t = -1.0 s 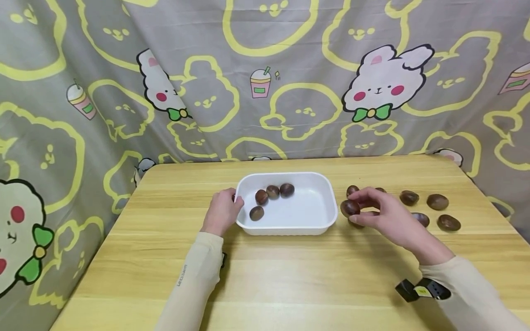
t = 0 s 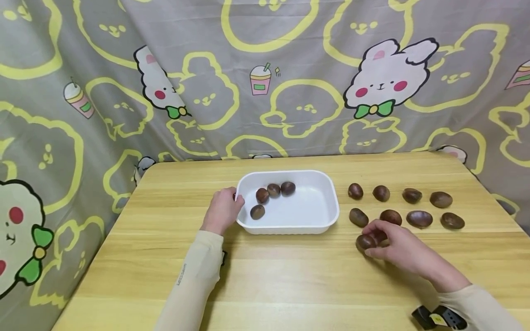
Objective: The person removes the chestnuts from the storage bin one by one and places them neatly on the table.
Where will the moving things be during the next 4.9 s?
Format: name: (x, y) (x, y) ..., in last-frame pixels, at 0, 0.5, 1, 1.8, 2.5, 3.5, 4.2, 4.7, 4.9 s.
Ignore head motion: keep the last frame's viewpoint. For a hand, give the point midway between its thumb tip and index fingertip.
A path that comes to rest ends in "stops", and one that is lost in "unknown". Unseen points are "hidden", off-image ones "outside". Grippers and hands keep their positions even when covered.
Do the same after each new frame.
right hand: (364, 244) (366, 244) (366, 244) (365, 242) (371, 242) (299, 204) (261, 207) (256, 210) (255, 213)

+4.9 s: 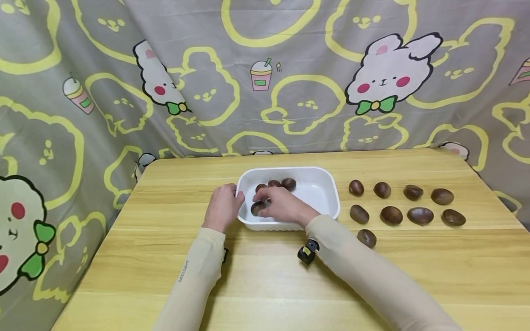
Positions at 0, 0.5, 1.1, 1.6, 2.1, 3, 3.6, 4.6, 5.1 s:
brown chestnut: (258, 209) (258, 214) (259, 215) (261, 213) (275, 204) (321, 194) (348, 198) (398, 222) (398, 241)
right hand: (255, 210) (257, 214) (258, 217) (260, 212) (275, 205) (320, 194) (349, 197) (401, 220) (399, 239)

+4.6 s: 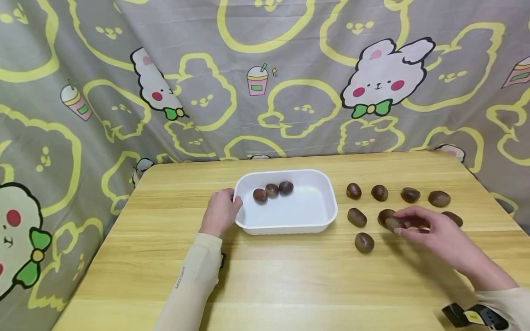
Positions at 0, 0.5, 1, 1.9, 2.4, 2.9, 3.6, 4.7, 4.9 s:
brown chestnut: (395, 224) (395, 243) stops
right hand: (398, 223) (396, 242) (397, 244) (386, 230) (348, 210) (302, 193) (286, 189) (284, 191) (284, 193)

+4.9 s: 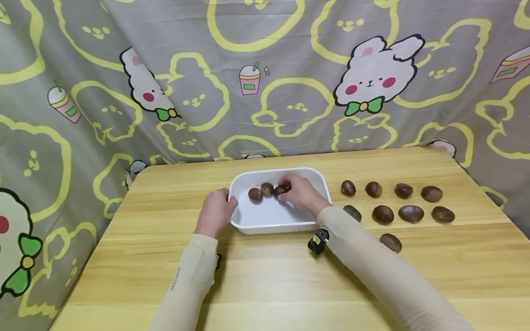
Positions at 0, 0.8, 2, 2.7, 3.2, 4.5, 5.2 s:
dark brown chestnut: (281, 191) (284, 186) (323, 181) (373, 190) (407, 210) (416, 238) (420, 239)
right hand: (279, 192) (282, 185) (323, 180) (373, 188) (407, 208) (414, 236) (420, 238)

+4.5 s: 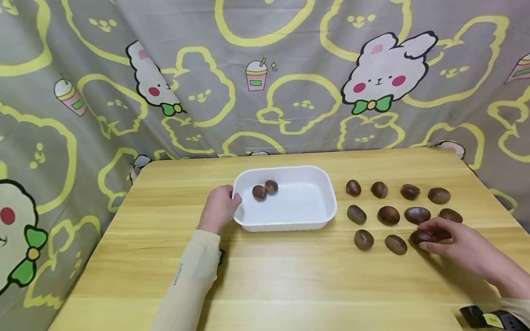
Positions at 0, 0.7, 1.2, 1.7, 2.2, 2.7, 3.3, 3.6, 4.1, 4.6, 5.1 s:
right hand: (420, 239) (427, 240) (430, 240) (408, 213) (329, 193) (281, 189) (265, 185) (265, 183) (268, 191) (271, 193) (273, 196)

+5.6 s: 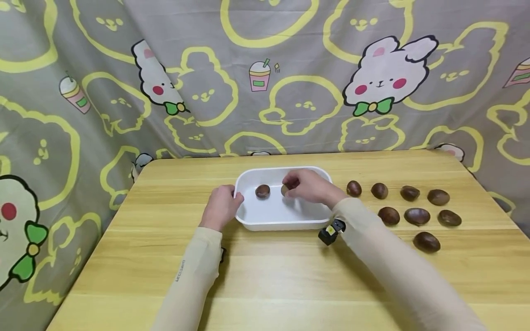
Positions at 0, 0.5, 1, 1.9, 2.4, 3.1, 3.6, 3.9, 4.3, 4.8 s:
light brown chestnut: (287, 190) (297, 187) (314, 187) (370, 197) (402, 207) (428, 215) (461, 232) (463, 241) (458, 245) (456, 244)
right hand: (285, 190) (296, 188) (313, 187) (371, 195) (404, 205) (433, 214) (465, 230) (467, 240) (461, 245) (459, 243)

